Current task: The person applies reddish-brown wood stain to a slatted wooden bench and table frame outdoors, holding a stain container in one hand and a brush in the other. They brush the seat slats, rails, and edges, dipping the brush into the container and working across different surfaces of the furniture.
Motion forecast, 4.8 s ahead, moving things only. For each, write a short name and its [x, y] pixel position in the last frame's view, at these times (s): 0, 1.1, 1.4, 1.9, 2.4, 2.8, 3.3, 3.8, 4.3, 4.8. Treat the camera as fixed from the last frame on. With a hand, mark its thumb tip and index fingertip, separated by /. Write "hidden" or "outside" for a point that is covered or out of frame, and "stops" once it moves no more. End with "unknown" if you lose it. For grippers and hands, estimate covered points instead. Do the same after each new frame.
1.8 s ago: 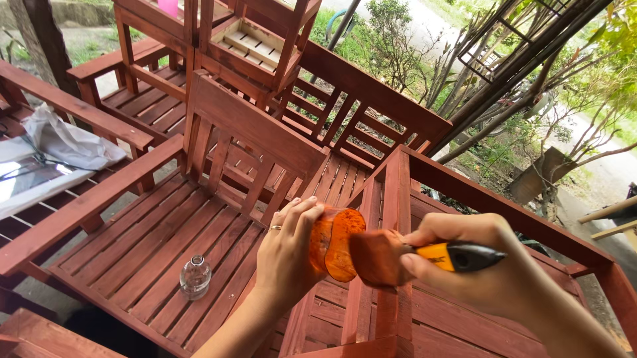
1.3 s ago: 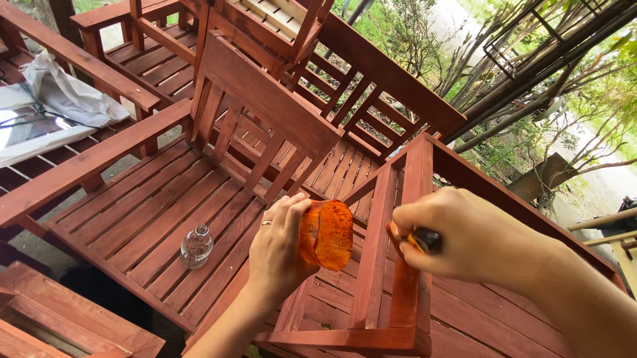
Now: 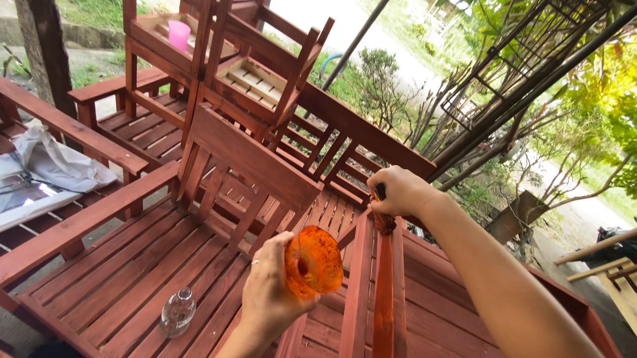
orange-stained plastic cup: [312, 264] [334, 212] [335, 211] [334, 215] [333, 214] [329, 210] [334, 218] [326, 215] [320, 236] [312, 225]
paintbrush with yellow and black handle: [382, 207] [381, 167] [373, 175] [381, 172] [375, 178] [389, 165] [385, 182] [382, 177] [384, 230] [384, 183]
left hand: [314, 290]/[290, 231] [335, 235]/[316, 190] [334, 234]/[317, 190] [335, 237]/[318, 196] [334, 233]/[317, 194] [330, 232]/[311, 192] [334, 239]/[317, 200] [328, 235]/[310, 196] [321, 259]/[304, 216] [313, 247]/[297, 207]
right hand: [370, 210]/[375, 199] [375, 165]/[379, 159] [368, 173]/[374, 171] [377, 168]/[382, 168] [370, 171]/[374, 168] [387, 165]/[394, 162] [383, 184]/[387, 181] [378, 180]/[381, 175] [382, 231]/[385, 224] [380, 183]/[385, 182]

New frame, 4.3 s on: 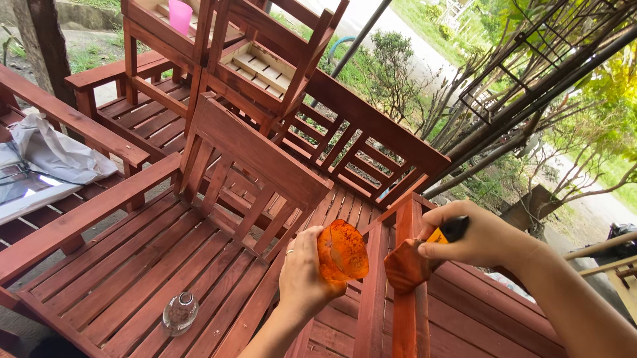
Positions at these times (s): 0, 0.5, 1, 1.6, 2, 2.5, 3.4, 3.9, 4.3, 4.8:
orange-stained plastic cup: [340, 253] [331, 238] [334, 244] [348, 278] [327, 261] [316, 286] outside outside outside outside
paintbrush with yellow and black handle: [426, 251] [420, 185] [395, 182] [426, 275] [396, 190] [402, 204] outside hidden outside outside
left hand: [341, 282]/[321, 227] [331, 264]/[312, 214] [335, 270]/[314, 217] [345, 309]/[325, 250] [326, 289]/[307, 234] [314, 314]/[293, 257] outside unknown
right hand: [423, 252]/[427, 242] [415, 185]/[421, 184] [387, 184]/[392, 180] [418, 277]/[425, 268] [391, 193]/[398, 183] [398, 200]/[405, 196] outside unknown

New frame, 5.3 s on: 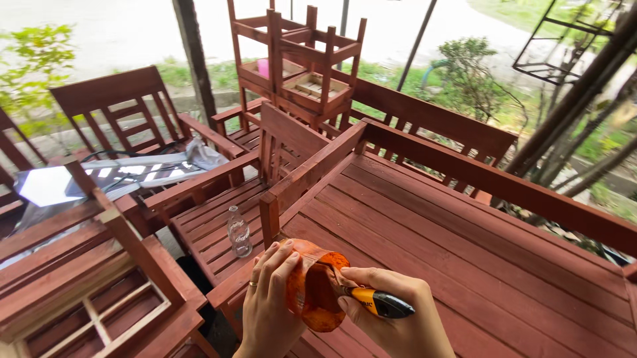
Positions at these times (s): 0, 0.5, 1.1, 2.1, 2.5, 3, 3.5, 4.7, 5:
orange-stained plastic cup: [314, 284] [264, 232] [175, 189] [161, 204] [165, 206] [172, 206] [165, 202] [123, 146] [152, 132]
paintbrush with yellow and black handle: [356, 293] [336, 237] [251, 175] [238, 198] [240, 198] [243, 202] [247, 172] [240, 150] [292, 120]
left hand: [317, 287]/[295, 255] [285, 252]/[240, 213] [195, 207]/[157, 178] [180, 222]/[145, 195] [184, 225]/[148, 194] [192, 225]/[155, 198] [184, 220]/[147, 194] [142, 163]/[109, 139] [169, 147]/[141, 125]
right hand: [344, 303]/[344, 272] [334, 235]/[331, 225] [255, 172]/[265, 169] [240, 196]/[249, 193] [239, 196]/[249, 187] [237, 208]/[244, 196] [242, 175]/[247, 166] [236, 152]/[241, 143] [287, 118]/[294, 111]

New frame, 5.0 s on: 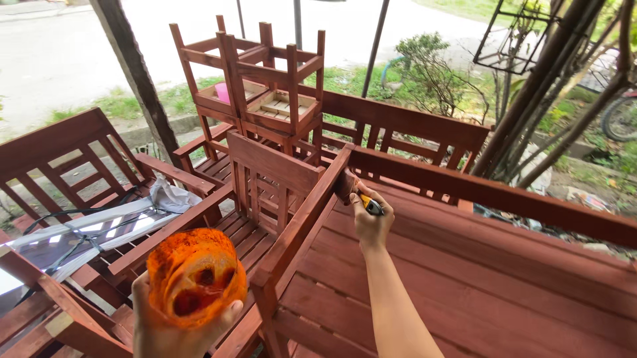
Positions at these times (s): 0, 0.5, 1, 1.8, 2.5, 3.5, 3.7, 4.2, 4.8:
orange-stained plastic cup: [196, 277] [398, 260] [415, 238] [402, 251] [384, 272] [318, 333] [317, 333] [316, 341] outside
paintbrush with yellow and black handle: [359, 195] [422, 200] [418, 156] [422, 156] [403, 180] [391, 207] [401, 191] [393, 214] [384, 281]
left hand: [232, 300]/[173, 267] [432, 282]/[372, 244] [437, 248]/[391, 220] [429, 264]/[379, 237] [412, 284]/[360, 258] [350, 337]/[290, 326] [351, 337]/[291, 324] [349, 344]/[288, 337] outside
right hand: [353, 194]/[359, 182] [418, 208]/[417, 197] [414, 163]/[415, 153] [416, 158]/[416, 149] [398, 187]/[397, 176] [392, 213]/[388, 204] [402, 197]/[400, 187] [388, 222]/[388, 212] [386, 298]/[379, 285]

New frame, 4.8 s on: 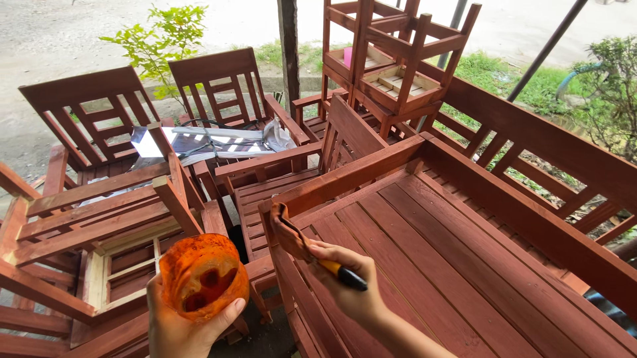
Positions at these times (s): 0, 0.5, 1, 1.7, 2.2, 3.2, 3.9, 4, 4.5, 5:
orange-stained plastic cup: [204, 277] [204, 283] [169, 281] [145, 252] [68, 255] [95, 353] outside outside outside outside
paintbrush with yellow and black handle: [315, 252] [307, 255] [320, 251] [244, 277] [158, 285] outside outside outside hidden hidden
left hand: [234, 296]/[182, 264] [237, 304]/[181, 270] [204, 302]/[146, 269] [165, 277]/[135, 241] [68, 286]/[69, 238] outside/[101, 329] outside outside outside outside
right hand: [307, 268]/[305, 251] [306, 247]/[307, 241] [321, 243]/[322, 241] [244, 269]/[260, 254] [162, 280]/[167, 283] outside outside outside unknown

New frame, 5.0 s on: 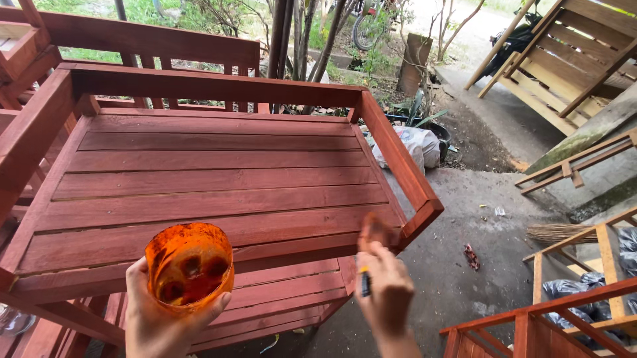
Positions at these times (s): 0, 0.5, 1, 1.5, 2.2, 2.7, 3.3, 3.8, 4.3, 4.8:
orange-stained plastic cup: [190, 267] [210, 278] [249, 282] [273, 285] [325, 254] [324, 238] [306, 226] [328, 242] [326, 244] [297, 225]
paintbrush with yellow and black handle: [368, 255] [415, 248] [426, 240] [432, 236] [394, 263] [372, 262] [457, 259] [466, 288] [477, 294] [375, 141]
left hand: [224, 290]/[161, 255] [244, 304]/[183, 262] [278, 313]/[224, 255] [295, 315]/[252, 247] [338, 274]/[300, 213] [317, 240]/[307, 202] [316, 255]/[279, 193] [348, 277]/[299, 206] [347, 278]/[298, 206] [300, 239]/[265, 191]
right hand: [363, 268]/[364, 255] [414, 264]/[409, 247] [417, 254]/[414, 242] [427, 243]/[426, 230] [388, 274]/[383, 257] [358, 277]/[358, 243] [464, 272]/[437, 245] [470, 303]/[448, 278] [481, 319]/[458, 286] [378, 148]/[378, 152]

